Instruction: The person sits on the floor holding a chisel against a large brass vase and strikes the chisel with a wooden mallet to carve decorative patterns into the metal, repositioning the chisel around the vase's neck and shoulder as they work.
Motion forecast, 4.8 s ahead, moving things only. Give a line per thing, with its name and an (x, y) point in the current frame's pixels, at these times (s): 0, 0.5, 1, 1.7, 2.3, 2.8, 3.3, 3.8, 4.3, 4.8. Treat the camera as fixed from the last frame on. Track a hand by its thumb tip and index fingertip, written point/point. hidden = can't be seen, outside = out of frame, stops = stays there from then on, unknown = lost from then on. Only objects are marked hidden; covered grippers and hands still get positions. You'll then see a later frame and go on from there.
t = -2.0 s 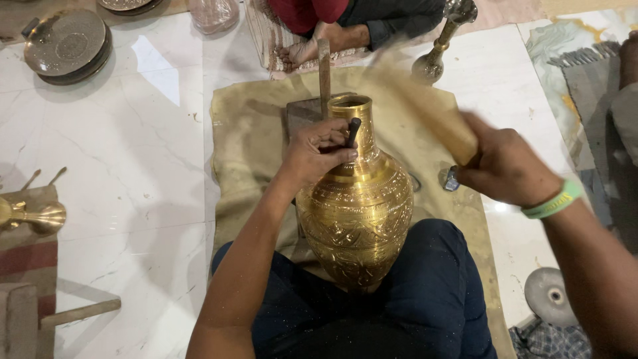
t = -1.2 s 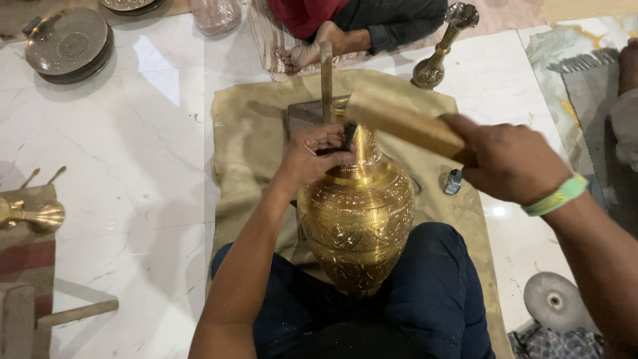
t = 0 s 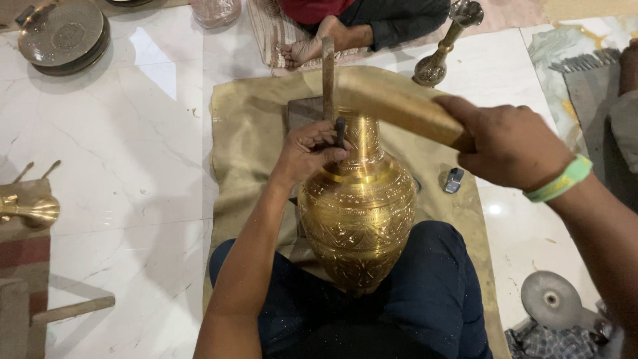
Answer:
wooden mallet stick: (434, 122) (432, 98) (428, 126) (436, 127) (460, 230) (475, 145) (483, 129) (462, 138) (471, 137) (468, 144)
dark metal chisel: (340, 134) (338, 135) (335, 139) (326, 131) (373, 121) (382, 120) (381, 121) stops
left hand: (354, 149)/(356, 117) (352, 147)/(355, 119) (351, 147)/(354, 118) (338, 136)/(340, 114) (379, 138)/(375, 109) (381, 136)/(384, 107) (378, 137)/(381, 109) stops
right hand: (448, 157)/(433, 99) (450, 153)/(435, 99) (453, 144)/(434, 97) (468, 156)/(454, 116) (428, 242)/(450, 232) (451, 180)/(478, 147) (481, 168)/(498, 118) (471, 181)/(482, 127) (465, 184)/(480, 132) (462, 183)/(484, 127)

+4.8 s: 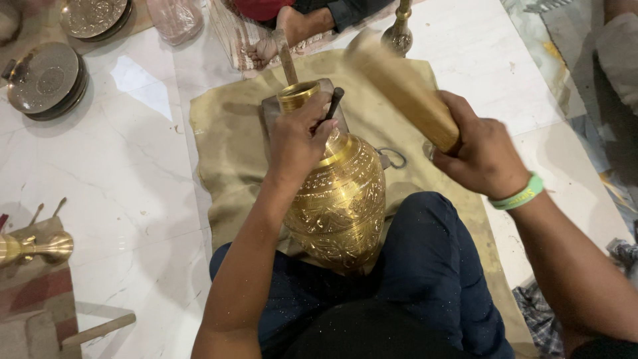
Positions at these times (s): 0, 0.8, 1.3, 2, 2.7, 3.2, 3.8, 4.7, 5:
wooden mallet stick: (424, 110) (415, 109) (413, 103) (387, 103) (381, 103) (377, 91) (401, 106) (355, 82) (378, 91)
dark metal chisel: (333, 106) (328, 108) (326, 108) (320, 117) (316, 119) (311, 117) (305, 126) (294, 120) (290, 121)
left hand: (339, 121)/(331, 92) (335, 124)/(323, 96) (332, 124)/(319, 96) (328, 127)/(316, 101) (324, 126)/(310, 104) (321, 127)/(309, 108) (315, 126)/(300, 107) (309, 126)/(295, 108) (307, 125)/(294, 109)
right hand: (427, 149)/(436, 89) (437, 155)/(433, 93) (424, 150)/(424, 81) (428, 127)/(401, 80) (425, 126)/(398, 79) (407, 134)/(381, 68) (436, 119)/(413, 87) (385, 108)/(340, 45) (410, 95)/(385, 63)

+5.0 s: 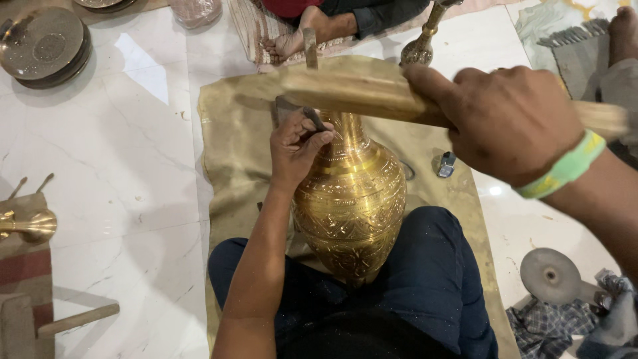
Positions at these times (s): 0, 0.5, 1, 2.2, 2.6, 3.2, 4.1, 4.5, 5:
wooden mallet stick: (414, 103) (396, 93) (388, 88) (411, 117) (438, 211) (412, 215) (428, 214) (425, 133) (440, 97)
dark metal chisel: (316, 122) (314, 122) (315, 123) (309, 132) (302, 130) (288, 148) (340, 127) stops
left hand: (333, 128)/(322, 111) (330, 129)/(320, 109) (330, 126)/(319, 103) (328, 122)/(321, 114) (324, 116)/(327, 110) (297, 142)/(301, 143) (350, 140)/(337, 114) stops
right hand: (446, 111)/(424, 76) (417, 108)/(387, 62) (422, 103)/(397, 60) (446, 125)/(429, 103) (411, 236)/(426, 204) (396, 234)/(397, 197) (411, 243)/(426, 226) (442, 170)/(454, 133) (462, 146)/(453, 80)

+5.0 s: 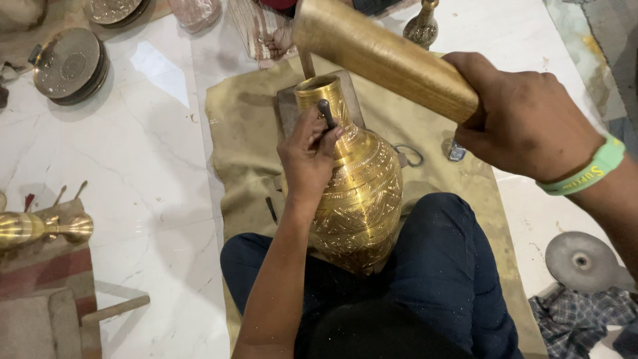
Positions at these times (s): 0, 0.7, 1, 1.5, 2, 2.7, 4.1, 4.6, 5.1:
wooden mallet stick: (424, 80) (430, 88) (417, 90) (401, 89) (384, 73) (422, 86) (387, 75) (370, 80) (392, 74)
right hand: (452, 130)/(436, 60) (483, 109)/(466, 70) (453, 96)/(432, 65) (438, 90)/(419, 71) (421, 96)/(386, 39) (480, 105)/(438, 61) (430, 87)/(400, 43) (403, 105)/(373, 51) (426, 116)/(392, 53)

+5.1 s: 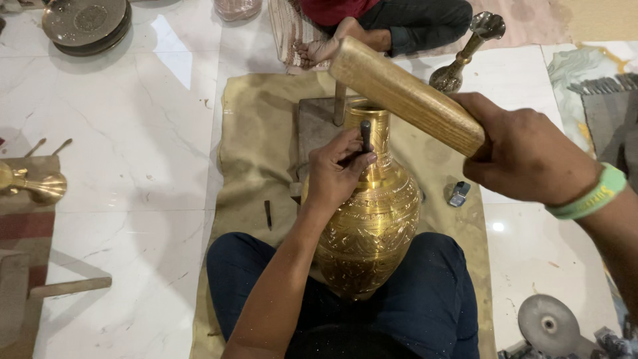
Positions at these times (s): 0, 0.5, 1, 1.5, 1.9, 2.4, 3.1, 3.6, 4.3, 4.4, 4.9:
wooden mallet stick: (439, 115) (465, 125) (467, 134) (489, 119) (438, 119) (428, 127) (406, 90) (402, 79) (411, 97) (421, 120) (449, 134)
dark metal chisel: (366, 138) (367, 137) (368, 137) (354, 134) (351, 140) (353, 145) (351, 138) (350, 139) stops
left hand: (377, 156)/(367, 130) (378, 156)/(368, 123) (377, 156)/(368, 126) (364, 152)/(358, 127) (364, 153)/(352, 131) (360, 154)/(353, 142) (362, 154)/(354, 131) (362, 154)/(355, 135) (362, 156)/(356, 137) (363, 156)/(358, 141) (362, 157)/(357, 129)
right hand: (462, 161)/(444, 96) (482, 170)/(466, 100) (507, 173)/(485, 115) (490, 173)/(517, 133) (477, 151)/(471, 110) (465, 138)/(448, 106) (431, 130)/(408, 64) (426, 127)/(415, 64) (434, 134)/(419, 88) (460, 143)/(436, 101) (489, 154)/(470, 115)

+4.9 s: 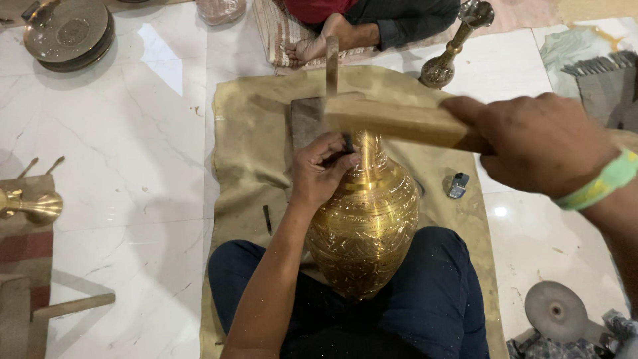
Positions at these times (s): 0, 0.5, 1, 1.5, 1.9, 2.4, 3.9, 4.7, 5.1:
wooden mallet stick: (444, 129) (448, 106) (452, 133) (449, 128) (451, 133) (451, 146) (505, 156) (468, 151) (473, 174)
dark metal chisel: (348, 143) (349, 138) (352, 140) (351, 137) (352, 139) (353, 139) (385, 136) (364, 135) (374, 139)
left hand: (357, 157)/(350, 129) (359, 157)/(353, 132) (360, 155)/(355, 130) (360, 156)/(355, 133) (360, 156)/(357, 132) (359, 156)/(358, 137) (379, 154)/(388, 123) (369, 153)/(367, 122) (367, 158)/(377, 124)
right hand: (485, 147)/(464, 108) (467, 161)/(447, 89) (511, 164)/(484, 118) (490, 161)/(464, 107) (476, 176)/(463, 111) (487, 182)/(472, 131) (455, 199)/(478, 163) (474, 194)/(479, 135) (455, 217)/(477, 171)

